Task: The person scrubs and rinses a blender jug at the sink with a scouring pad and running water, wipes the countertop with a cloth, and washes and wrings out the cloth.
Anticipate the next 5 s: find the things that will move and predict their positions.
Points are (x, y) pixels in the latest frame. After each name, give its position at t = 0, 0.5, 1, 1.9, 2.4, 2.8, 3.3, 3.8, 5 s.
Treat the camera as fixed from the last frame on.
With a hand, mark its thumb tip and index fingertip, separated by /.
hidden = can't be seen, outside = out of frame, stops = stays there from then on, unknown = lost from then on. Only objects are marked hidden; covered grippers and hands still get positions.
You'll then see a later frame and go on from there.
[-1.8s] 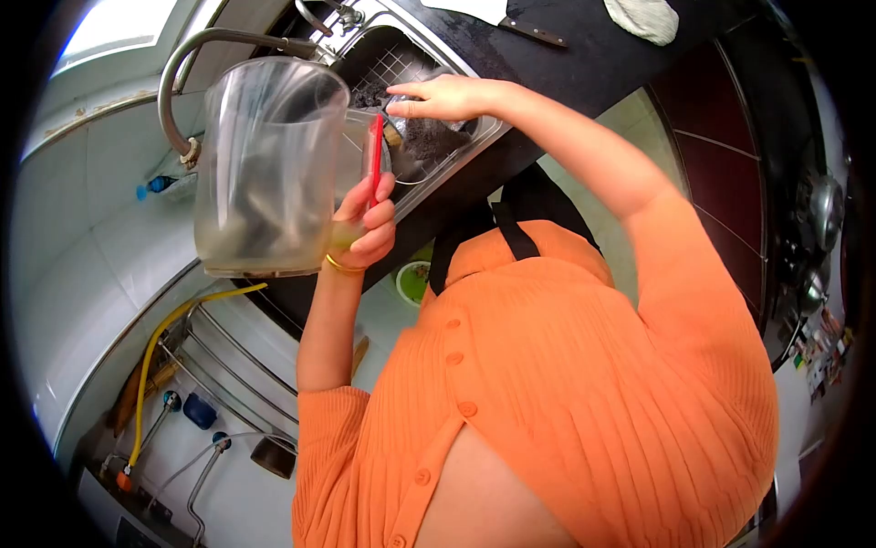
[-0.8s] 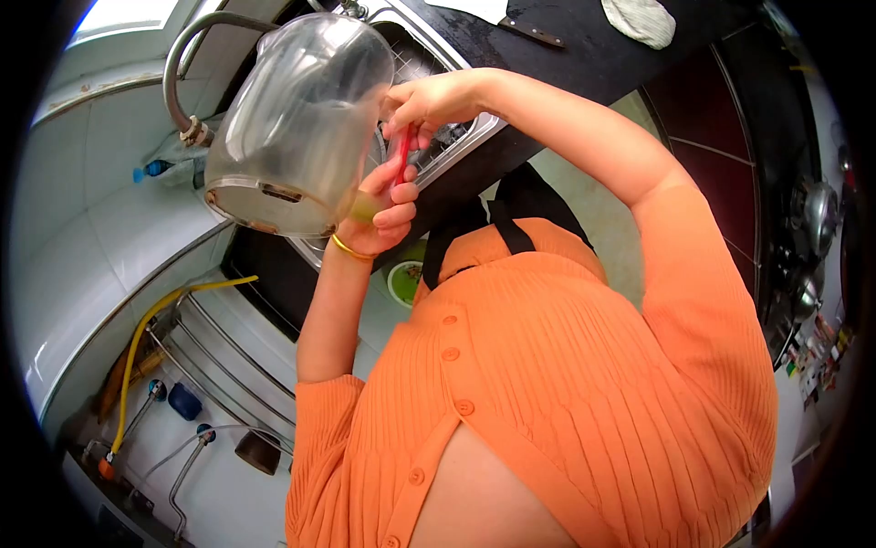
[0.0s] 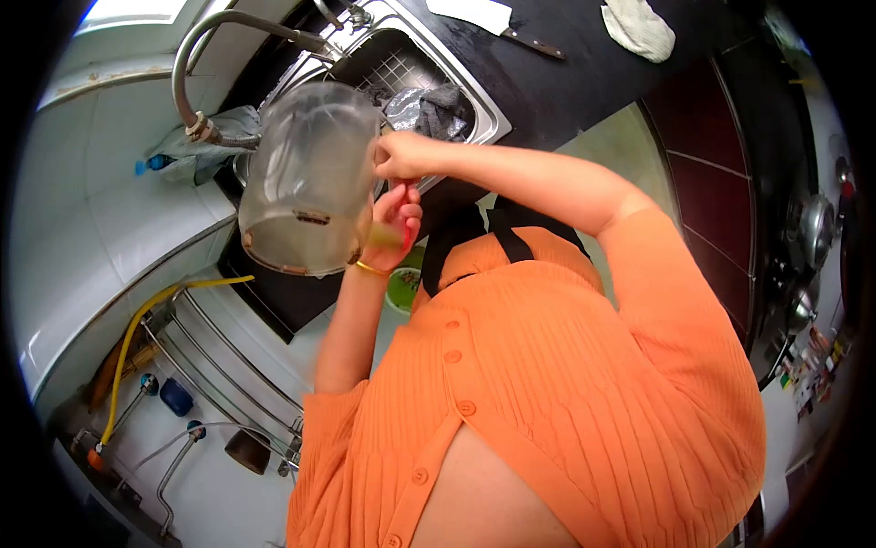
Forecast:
clear blender jug with red handle: (309, 178) (295, 214) (309, 185) (306, 171) (309, 169) (318, 170) (311, 176) (331, 167) (309, 170)
flexible faucet spray head: (255, 141) (255, 141) (255, 141) (255, 141) (255, 141) (260, 156) (270, 170) (268, 173) (253, 181)
left hand: (395, 184)/(410, 182) (317, 222)/(330, 214) (300, 204)/(299, 210) (287, 163)/(296, 162) (292, 152)/(306, 150) (276, 150)/(302, 139) (273, 143)/(284, 130) (292, 137)/(307, 130) (326, 193)/(331, 194)
right hand: (379, 174)/(379, 165) (337, 112)/(339, 96) (300, 58)/(310, 53) (322, 88)/(328, 55) (302, 90)/(307, 81) (253, 158)/(243, 146) (255, 167)/(256, 156) (255, 169)/(258, 159) (247, 176)/(249, 167)

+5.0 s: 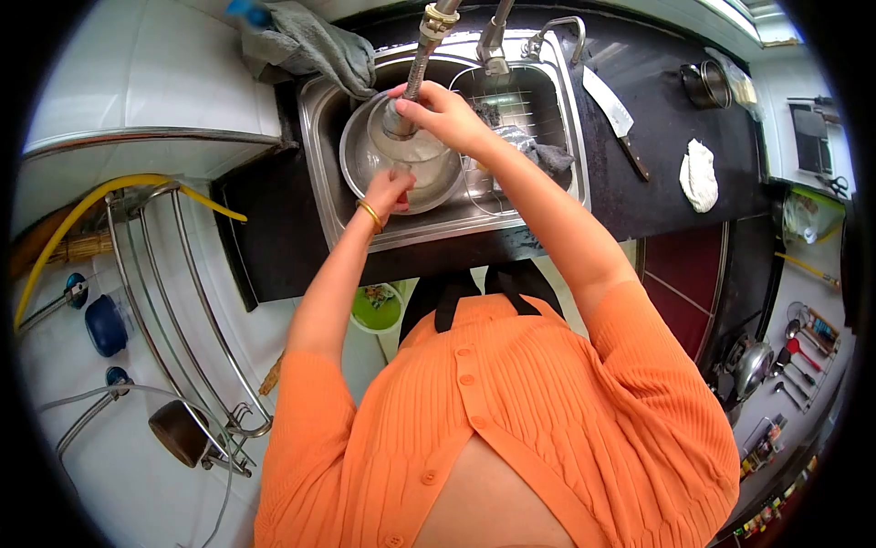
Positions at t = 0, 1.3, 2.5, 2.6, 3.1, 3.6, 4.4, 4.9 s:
flexible faucet spray head: (398, 119) (417, 86) stops
dark gray scouring cloth: (550, 159) (536, 172) (409, 167) (397, 168) (396, 175) (401, 171) (406, 142) (410, 125)
left hand: (413, 178)/(412, 181) (399, 181)/(382, 183) (418, 193)/(401, 194) (418, 203)/(403, 202) (395, 202)/(380, 200) (387, 195)/(374, 188) (400, 200)/(385, 197) (398, 201)/(385, 197)
right hand: (398, 109)/(394, 101) (525, 143)/(526, 124) (409, 177)/(404, 177) (379, 157)/(369, 154) (376, 168)/(375, 172) (413, 180)/(406, 173) (396, 179)/(400, 182) (417, 117)/(407, 113)

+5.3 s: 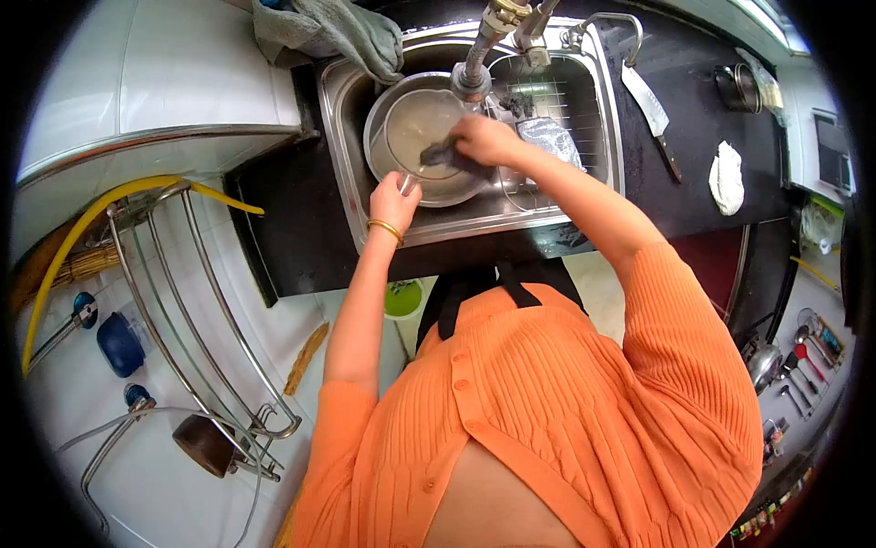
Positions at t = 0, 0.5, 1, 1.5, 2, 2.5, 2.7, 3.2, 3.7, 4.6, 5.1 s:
clear blender jug with red handle: (422, 136) (424, 145) (428, 145) (429, 139) (423, 141) (424, 138) (435, 146) (441, 126) (440, 143) (449, 138) (452, 142)
flexible faucet spray head: (471, 82) (471, 82) (471, 82) (471, 82) (471, 82) (467, 84) (443, 102) (460, 123) (483, 120) (473, 93) (468, 91)
dark gray scouring cloth: (453, 155) (460, 119) (472, 124) hidden hidden hidden (542, 130) stops
left hand: (418, 185)/(403, 183) (413, 194)/(398, 191) (412, 195)/(398, 193) (413, 192)/(403, 185) (412, 190)/(400, 189) (416, 171)/(408, 178) (419, 138)/(427, 156) (424, 102)/(437, 100) (394, 113)/(423, 120) (440, 176)/(444, 196) (445, 191)/(442, 208)
right hand: (462, 143)/(452, 137) (449, 111)/(455, 86) (468, 119)/(456, 100) (465, 115)/(465, 100) (445, 106)/(459, 97) (462, 98)/(453, 56) (433, 104)/(431, 81) (445, 117)/(447, 91) (466, 114)/(468, 94) (456, 86)/(455, 64) (454, 89)/(458, 55)

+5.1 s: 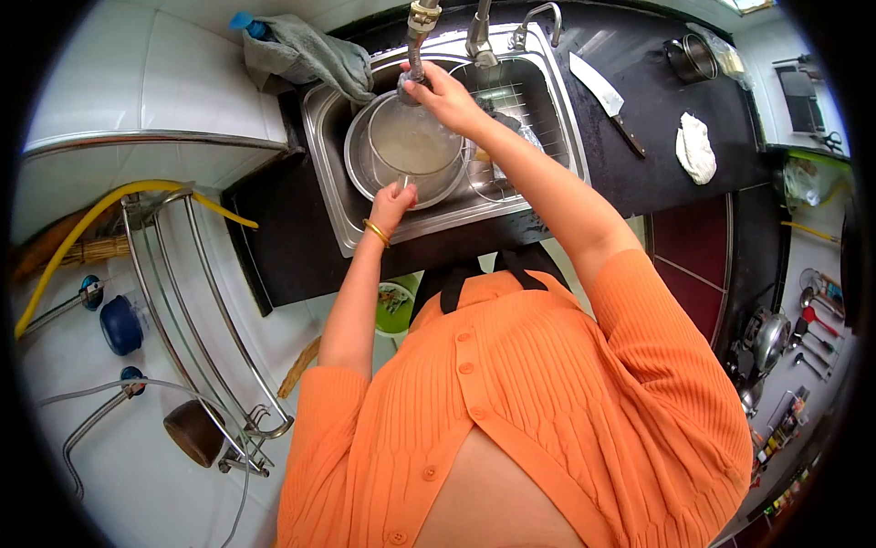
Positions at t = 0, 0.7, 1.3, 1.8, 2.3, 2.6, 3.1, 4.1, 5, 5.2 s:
clear blender jug with red handle: (415, 141) (378, 133) (364, 144) (372, 140) (360, 134) (372, 122) (382, 123) (387, 139) (399, 156) (400, 157)
flexible faucet spray head: (413, 88) (413, 78) (413, 78) (413, 78) (413, 78) (386, 104) (386, 95) (398, 96) (387, 99) (415, 89)
left hand: (412, 184)/(412, 201) (431, 160)/(408, 147) (390, 191)/(373, 178) (348, 174)/(374, 167) (367, 146)/(385, 154) (378, 133)/(401, 144) (391, 133)/(406, 144) (348, 169)/(366, 183) (350, 187)/(370, 208) (348, 190)/(369, 211)
right hand: (404, 89)/(407, 63) (400, 106)/(398, 117) (401, 104)/(396, 127) (421, 112)/(404, 129) (437, 96)/(445, 62) (385, 112)/(387, 88) (389, 102)/(389, 78) (399, 103)/(397, 79) (391, 102)/(390, 79) (413, 99)/(418, 72)

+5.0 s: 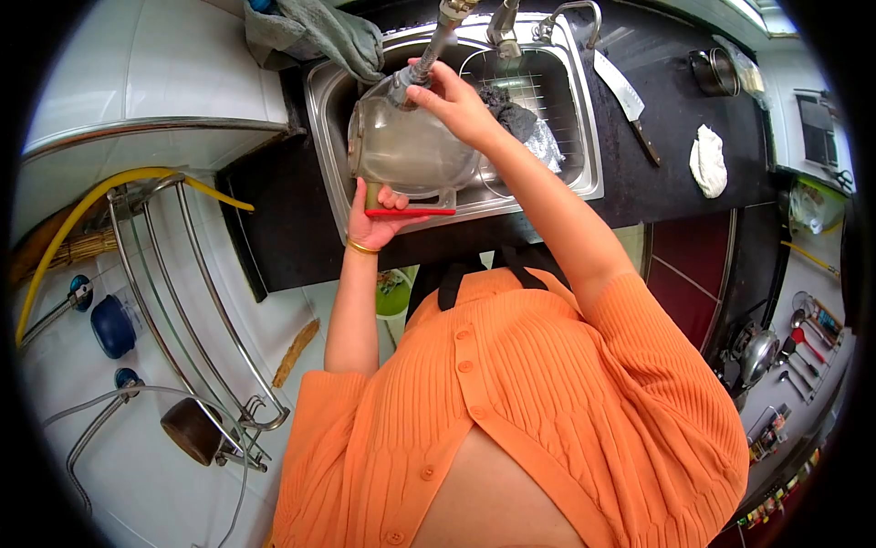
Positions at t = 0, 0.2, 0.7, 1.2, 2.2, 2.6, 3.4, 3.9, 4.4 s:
clear blender jug with red handle: (411, 147) (412, 148) (403, 140) (404, 148) (397, 134) (406, 137) (412, 132) (401, 137) (398, 145)
flexible faucet spray head: (407, 89) (438, 80) (434, 71) (434, 71) (434, 71) (434, 71) (398, 89) (431, 92) (443, 70)
left hand: (356, 177)/(377, 201) (354, 181)/(375, 205) (350, 174)/(371, 195) (353, 181)/(374, 205) (362, 170)/(377, 167) (370, 175)/(382, 177) (392, 185)/(408, 184) (379, 195)/(397, 192) (361, 188)/(371, 189)
right hand: (409, 91)/(409, 65) (433, 90)/(441, 59) (459, 110)/(468, 88) (418, 96)/(422, 99) (427, 82)/(418, 89) (401, 131)/(401, 110) (402, 84)/(401, 67) (426, 86)/(431, 68) (494, 69)/(485, 68)

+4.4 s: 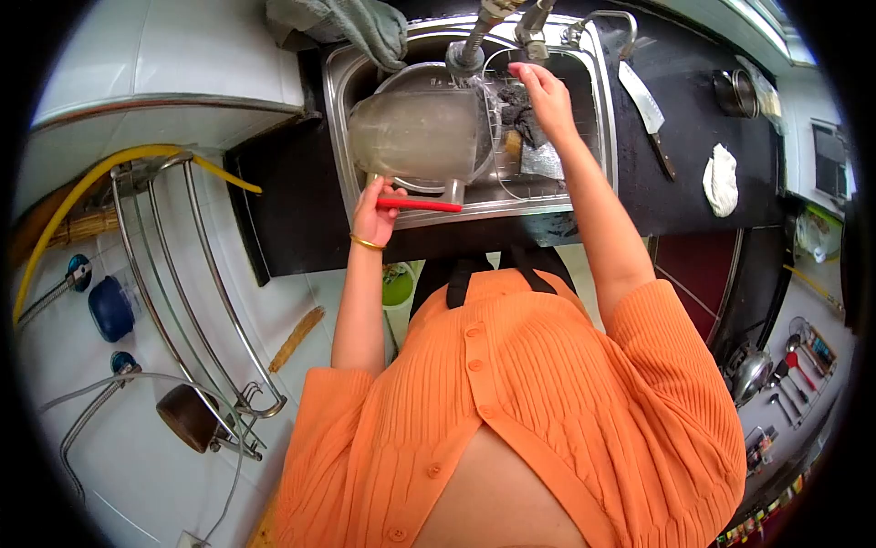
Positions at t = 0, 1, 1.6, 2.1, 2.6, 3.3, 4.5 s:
clear blender jug with red handle: (416, 137) (380, 142) (407, 160) (341, 168) (275, 175) (266, 180) (266, 180)
kitchen knife with dark handle: (649, 118) (649, 118) (649, 118) (649, 118) (649, 118) (649, 118) (593, 176)
left hand: (376, 179)/(386, 181) (348, 204)/(354, 198) (373, 229)/(387, 228) (314, 262)/(329, 244) (279, 237)/(287, 225) (277, 252)/(273, 248) (455, 234)/(455, 229)
right hand: (522, 69)/(513, 67) (514, 171)/(507, 169) (471, 165)/(461, 140) (386, 155)/(394, 145) (271, 155)/(283, 142) (520, 216)/(509, 206) (631, 228)/(629, 208)

